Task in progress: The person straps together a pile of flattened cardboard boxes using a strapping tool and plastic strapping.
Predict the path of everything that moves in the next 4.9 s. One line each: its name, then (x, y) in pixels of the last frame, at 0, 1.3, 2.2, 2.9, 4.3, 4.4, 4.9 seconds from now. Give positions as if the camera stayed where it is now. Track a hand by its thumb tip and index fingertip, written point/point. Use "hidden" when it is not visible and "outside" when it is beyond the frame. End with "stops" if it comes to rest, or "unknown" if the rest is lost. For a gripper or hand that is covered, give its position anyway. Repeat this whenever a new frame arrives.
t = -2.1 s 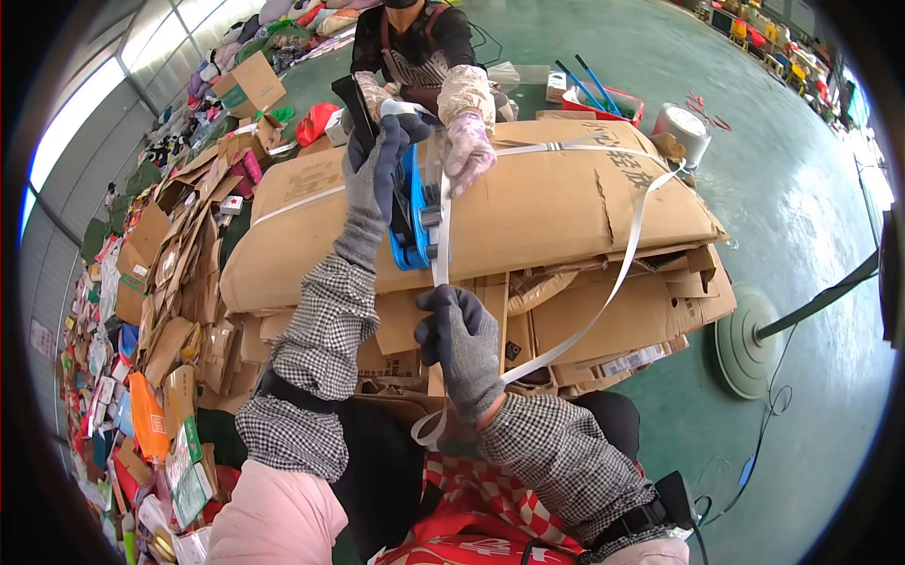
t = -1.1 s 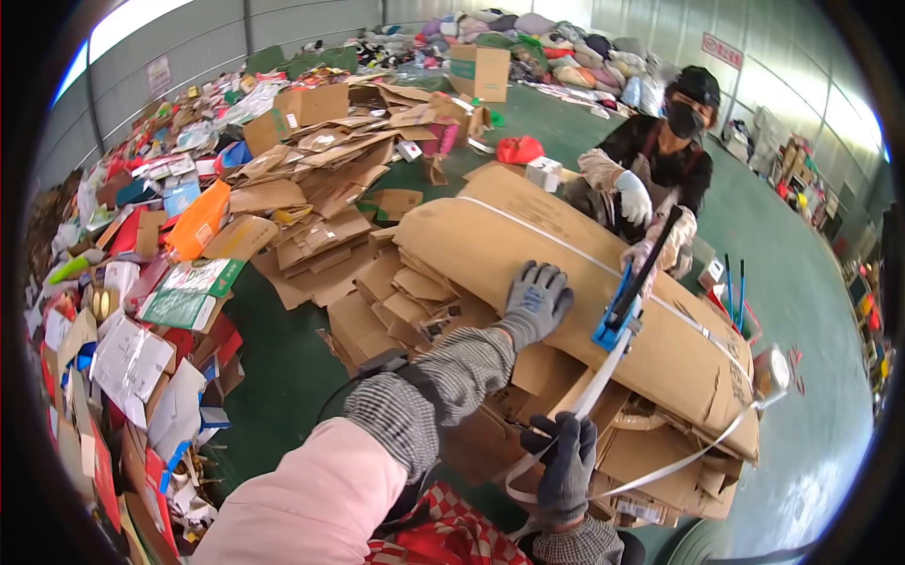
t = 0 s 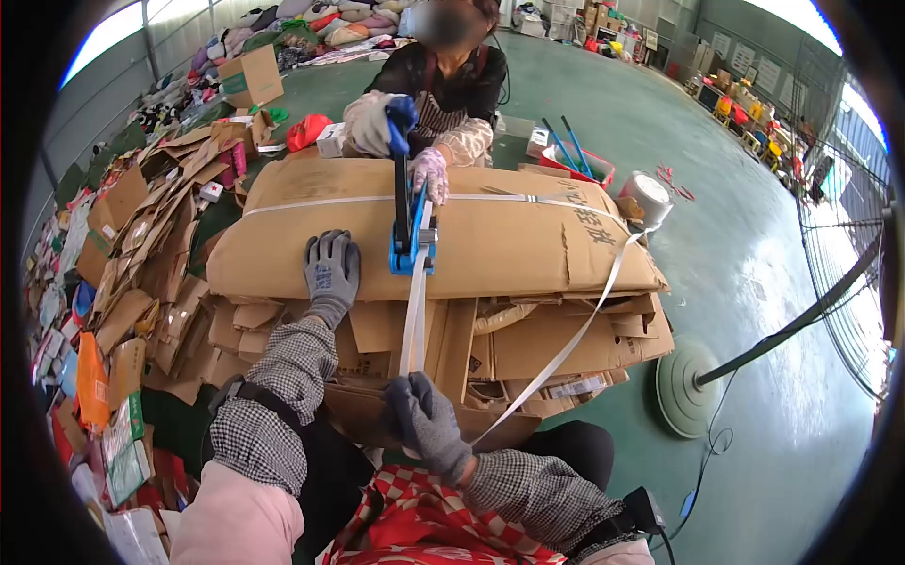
white plastic strapping: (412, 370) (481, 347) (419, 332) (416, 325) stops
left hand: (353, 249)/(347, 236) (399, 278)/(422, 285) (373, 290)/(392, 307) (393, 275)/(413, 296) (364, 237)/(354, 231) stops
right hand: (398, 385)/(395, 393) (639, 402)/(645, 390) (402, 347)/(403, 361) (394, 364)/(399, 350) (393, 342)/(395, 345) stops

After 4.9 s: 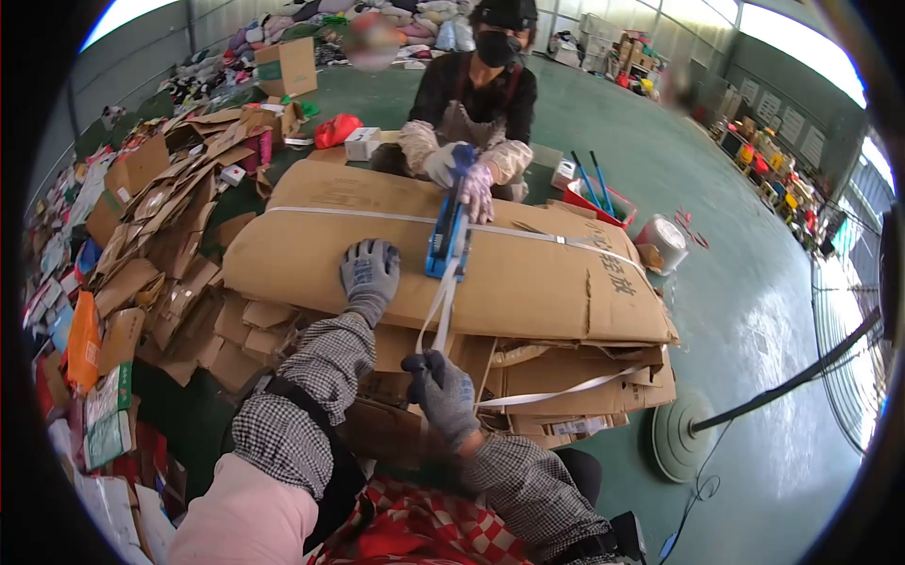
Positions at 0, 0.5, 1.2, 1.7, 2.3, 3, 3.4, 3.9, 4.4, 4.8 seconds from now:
white plastic strapping: (438, 347) (432, 338) (440, 314) (426, 305) (448, 307) (509, 323) (558, 323) (541, 336) (423, 391) (416, 368)
left hand: (394, 256)/(384, 247) (394, 256)/(385, 249) (391, 254)/(382, 250) (386, 259)/(376, 258) (427, 281)/(448, 260) (437, 285)/(445, 277) (442, 279)/(450, 272) (438, 277)/(448, 267) (443, 286)/(446, 275) (444, 287)/(439, 277)
right hand: (416, 362)/(412, 366) (431, 340)/(421, 350) (452, 328)/(446, 328) (418, 326)/(426, 334) (427, 320)/(434, 322) (570, 357)/(578, 360) (608, 358)/(616, 367) (623, 397)/(627, 396) (462, 420)/(471, 397) (417, 381)/(413, 375)

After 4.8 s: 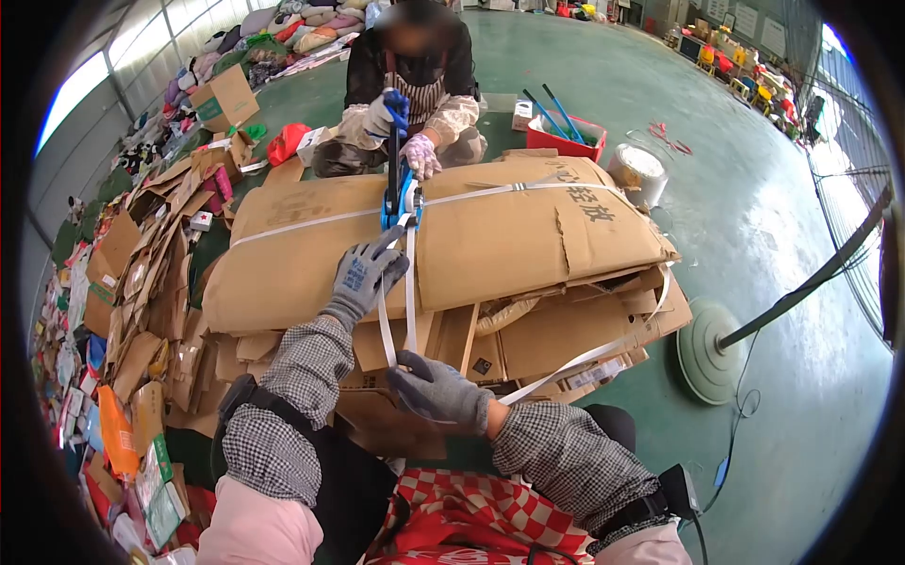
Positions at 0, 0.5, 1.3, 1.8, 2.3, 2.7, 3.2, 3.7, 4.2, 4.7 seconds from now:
white plastic strapping: (393, 362) (412, 331) (407, 330) (405, 330) stops
left hand: (402, 268)/(394, 260) (401, 274)/(412, 253) (404, 276)/(417, 257) (403, 275)/(412, 258) stops
right hand: (391, 378)/(391, 370) (408, 354)/(421, 347) (409, 368)/(408, 348) (410, 375)/(414, 352) (411, 378)/(413, 338) (408, 381)/(411, 338) (405, 381)/(412, 336) (409, 373)/(404, 344) (403, 373)/(399, 338) (412, 376)/(405, 338)

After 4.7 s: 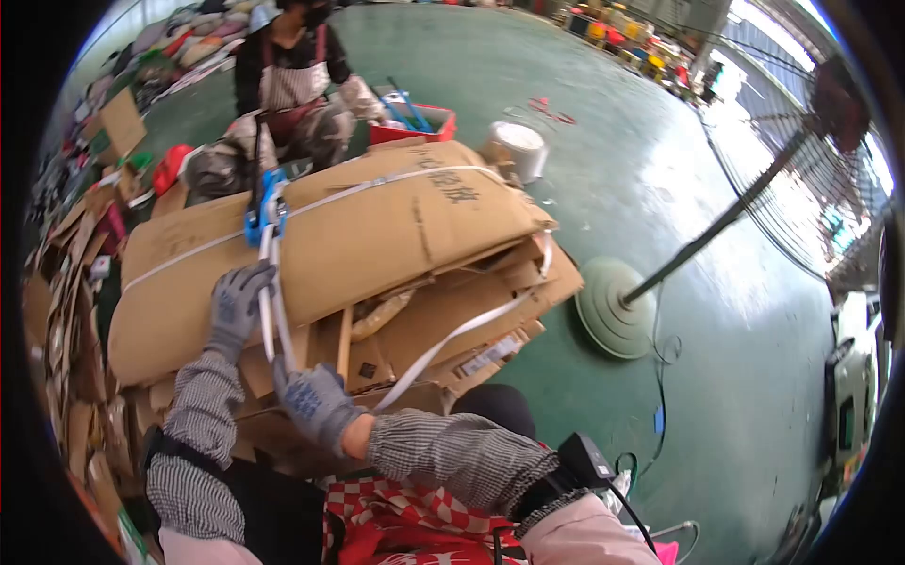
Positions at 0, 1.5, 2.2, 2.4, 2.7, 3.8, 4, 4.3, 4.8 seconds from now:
white plastic strapping: (276, 353) (272, 351) (273, 353) (272, 353) (272, 352) (273, 353) (274, 352) (273, 352) (349, 334)
right hand: (299, 394)/(282, 358) (297, 398)/(282, 356) (296, 400)/(283, 354) (299, 401)/(283, 356) (298, 401)/(283, 354) (300, 400)/(283, 356) (300, 399)/(283, 357) (300, 398)/(283, 358) (381, 381)/(401, 317)

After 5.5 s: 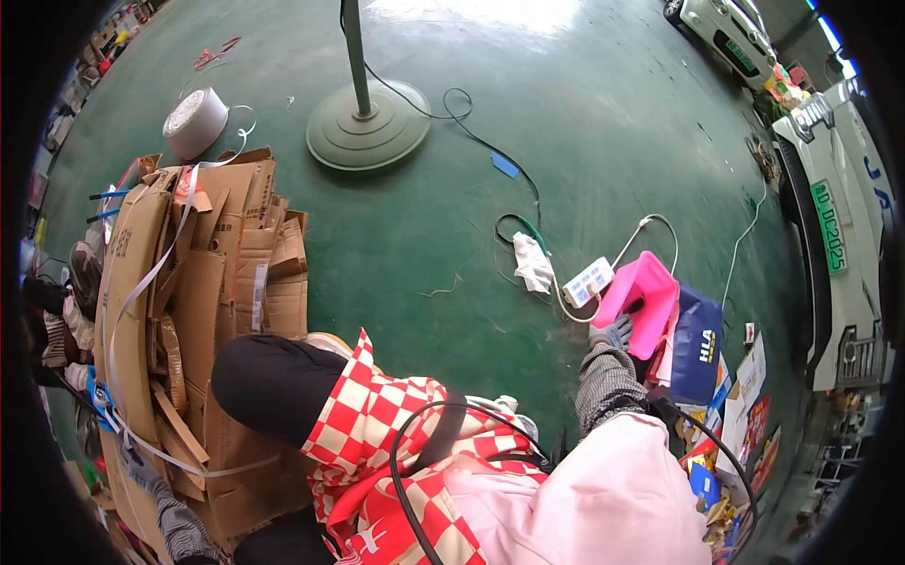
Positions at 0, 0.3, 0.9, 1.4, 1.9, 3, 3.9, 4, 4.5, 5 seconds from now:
pink plastic bin: (638, 304) (627, 321) (531, 295) (435, 313) (431, 309) (431, 309) (431, 309) (431, 309) (431, 309) (442, 271)
metal scissors: hidden hidden (533, 311) (449, 315) (454, 321) (357, 339) (364, 326) stops
dark hand tool: hidden (627, 325) (532, 275) (429, 290) (429, 290) (429, 290) (427, 324) (427, 318) (384, 318) (343, 322)
right hand: (588, 322)/(624, 316) (585, 332)/(603, 335) (507, 349)/(517, 348) (437, 343)/(449, 334) (451, 337)/(462, 308) (362, 345)/(364, 335) (413, 324)/(417, 312) (410, 320)/(416, 308) (386, 349)/(370, 327) (484, 271)/(481, 274)

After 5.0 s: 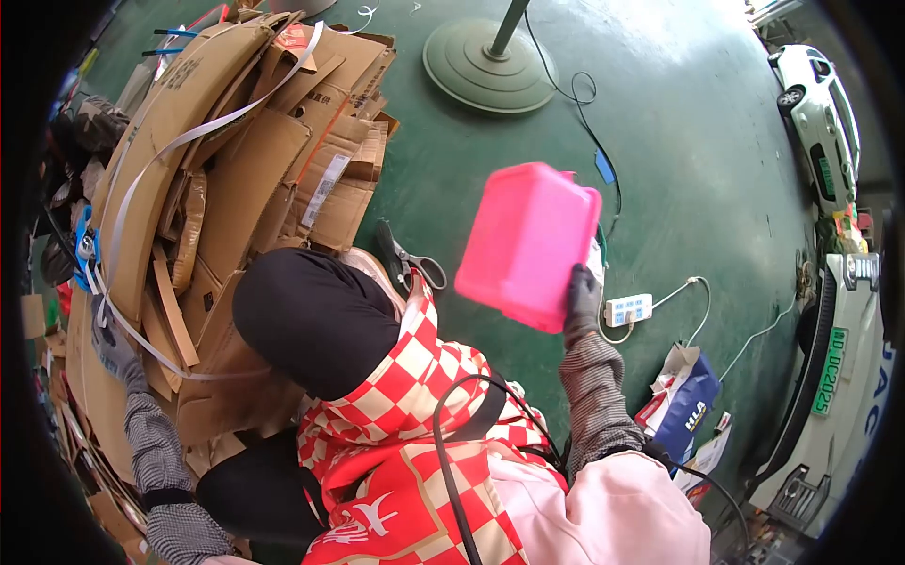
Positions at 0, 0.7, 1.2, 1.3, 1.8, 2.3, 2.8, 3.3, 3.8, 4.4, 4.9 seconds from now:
pink plastic bin: (527, 246) (519, 237) (501, 256) (501, 256) (501, 256) (501, 256) (501, 256) (501, 256) (500, 259) (506, 252) (522, 237)
metal scissors: (413, 263) (413, 263) (413, 263) (413, 263) (440, 271) (472, 281) (508, 292) (484, 280) (483, 266) hidden hidden
dark hand tool: (387, 246) (387, 246) (387, 246) (387, 246) (387, 246) (393, 239) (484, 227) (468, 249) (465, 244) hidden hidden
left hand: (106, 318)/(97, 306) (106, 318)/(97, 307) (106, 318)/(96, 306) (105, 320)/(96, 307) (106, 328)/(94, 328) (105, 321)/(97, 307) (105, 316)/(97, 302) (107, 318)/(98, 306) (106, 316)/(97, 303) (106, 322)/(102, 316) (108, 328)/(97, 319)
right hand: (572, 267)/(564, 266) (564, 259)/(561, 265) (458, 303)/(470, 272) (438, 318)/(437, 283) (384, 258)/(403, 233) (386, 254)/(397, 239) (483, 243)/(493, 238) (487, 271)/(500, 262) (484, 289)/(497, 283) (493, 309)/(499, 305) (499, 274)/(502, 275)

